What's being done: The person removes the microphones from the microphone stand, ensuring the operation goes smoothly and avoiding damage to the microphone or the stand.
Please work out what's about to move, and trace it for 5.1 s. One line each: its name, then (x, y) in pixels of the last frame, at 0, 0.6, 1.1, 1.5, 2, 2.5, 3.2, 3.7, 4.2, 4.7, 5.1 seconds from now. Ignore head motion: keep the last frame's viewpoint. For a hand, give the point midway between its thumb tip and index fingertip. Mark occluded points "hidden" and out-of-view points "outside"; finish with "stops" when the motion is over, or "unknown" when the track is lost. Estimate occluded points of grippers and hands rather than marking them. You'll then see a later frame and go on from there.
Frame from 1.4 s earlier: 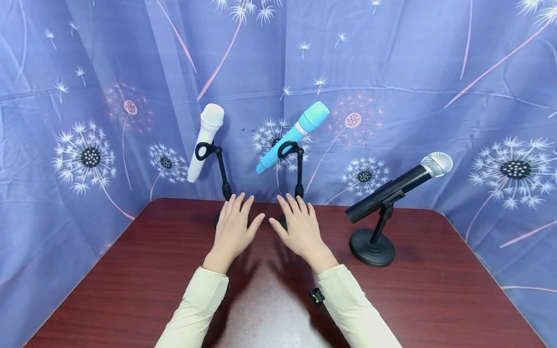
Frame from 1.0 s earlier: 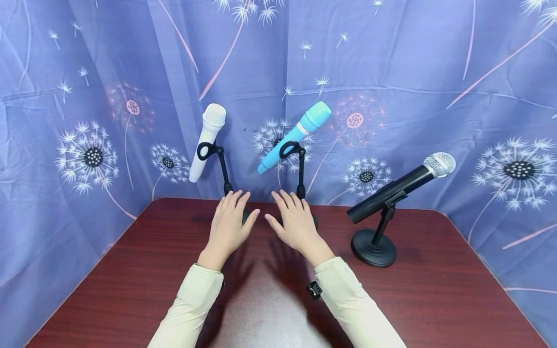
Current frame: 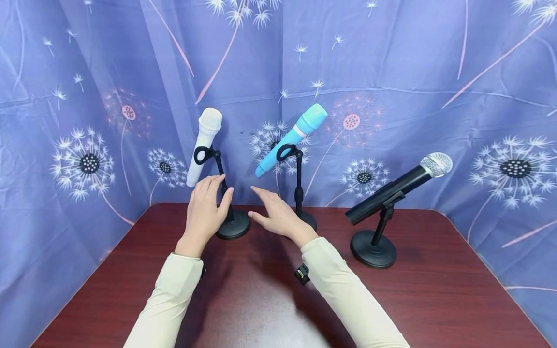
white microphone: (203, 146) (203, 146) (203, 146) (203, 146) (203, 146) (203, 142) (203, 144) (205, 144) (214, 145) (229, 151) (235, 154)
black microphone stand: (225, 189) (225, 189) (225, 189) (225, 189) (225, 189) (227, 189) (226, 191) (228, 194) (232, 198) (246, 208) (251, 211)
left hand: (231, 183) (213, 167) (197, 154) (199, 147) (202, 141) (211, 134) (212, 135) (214, 135) (224, 134) (239, 140) (246, 143)
right hand: (253, 201) (242, 194) (236, 194) (233, 191) (228, 190) (227, 191) (229, 193) (232, 195) (239, 199) (251, 207) (256, 210)

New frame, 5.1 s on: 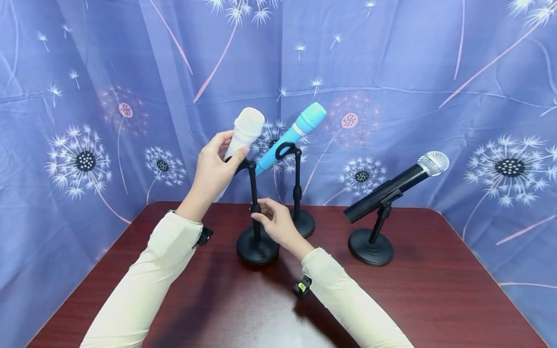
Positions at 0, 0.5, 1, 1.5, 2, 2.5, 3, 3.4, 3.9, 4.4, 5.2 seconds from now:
white microphone: (235, 152) (231, 156) (234, 156) (238, 160) (236, 161) (235, 161) (218, 160) (216, 187) (215, 210) (217, 224) (219, 251)
black microphone stand: (255, 208) (253, 210) (256, 213) (260, 216) (260, 215) (261, 216) (264, 210) (263, 205) (259, 203) (255, 200) (253, 197)
left hand: (246, 142) (242, 153) (246, 153) (246, 158) (246, 158) (243, 157) (225, 148) (220, 169) (215, 188) (218, 202) (223, 230)
right hand: (255, 209) (253, 213) (254, 216) (259, 219) (259, 219) (260, 218) (263, 212) (261, 206) (256, 204) (254, 201) (251, 198)

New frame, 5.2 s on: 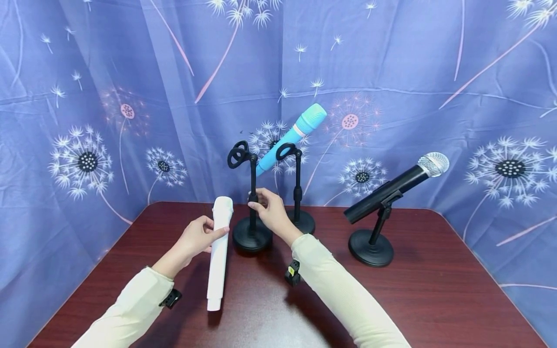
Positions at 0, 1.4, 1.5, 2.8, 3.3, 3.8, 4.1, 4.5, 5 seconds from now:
white microphone: (219, 251) (223, 284) (223, 285) (224, 292) stops
left hand: (224, 230) (232, 263) (232, 264) (233, 270) (234, 269) (234, 266) (228, 239) (218, 177) (235, 145)

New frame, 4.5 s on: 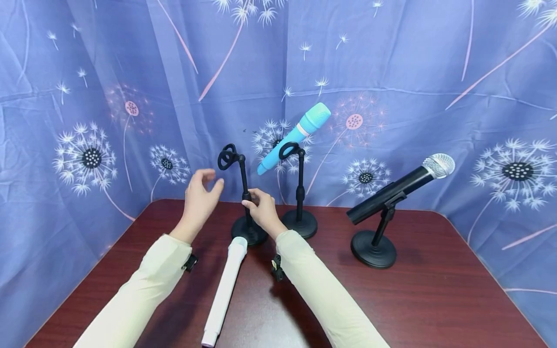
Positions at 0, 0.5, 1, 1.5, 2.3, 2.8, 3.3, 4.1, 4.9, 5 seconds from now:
left hand: (221, 176) (238, 144) (240, 146) (240, 148) (240, 152) (241, 157) (241, 159) (242, 165) (242, 170) (242, 171)

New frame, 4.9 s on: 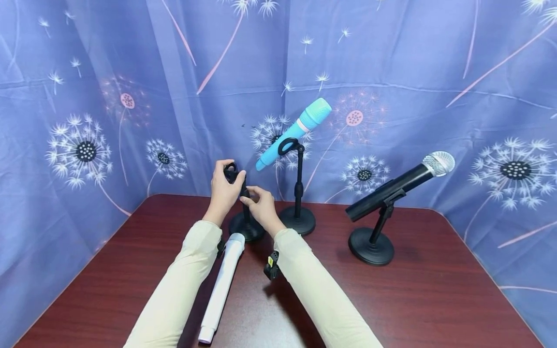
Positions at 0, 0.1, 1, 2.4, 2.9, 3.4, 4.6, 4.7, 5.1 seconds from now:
left hand: (241, 166) (241, 167) (242, 173) (245, 167) (253, 159) (261, 156) (264, 157) (264, 157) (267, 153)
right hand: (245, 192) (244, 192) (252, 206) (301, 196) (307, 188) (300, 188) (300, 190) stops

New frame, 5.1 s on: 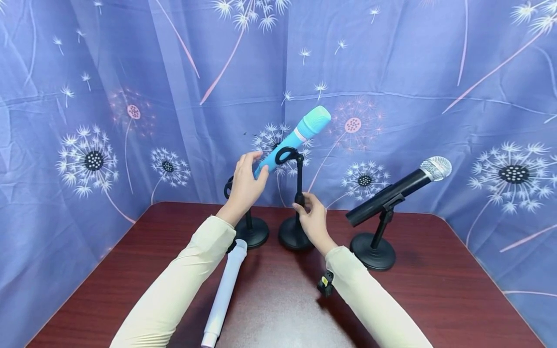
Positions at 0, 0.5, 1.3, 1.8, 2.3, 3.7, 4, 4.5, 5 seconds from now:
blue microphone: (292, 142) (293, 143) (289, 149) (288, 149) (288, 150) (277, 150) (275, 149) (270, 150) (267, 162)
left hand: (268, 159) (279, 151) (295, 147) (296, 148) (297, 149) (286, 147) (282, 145) (278, 146) (273, 157)

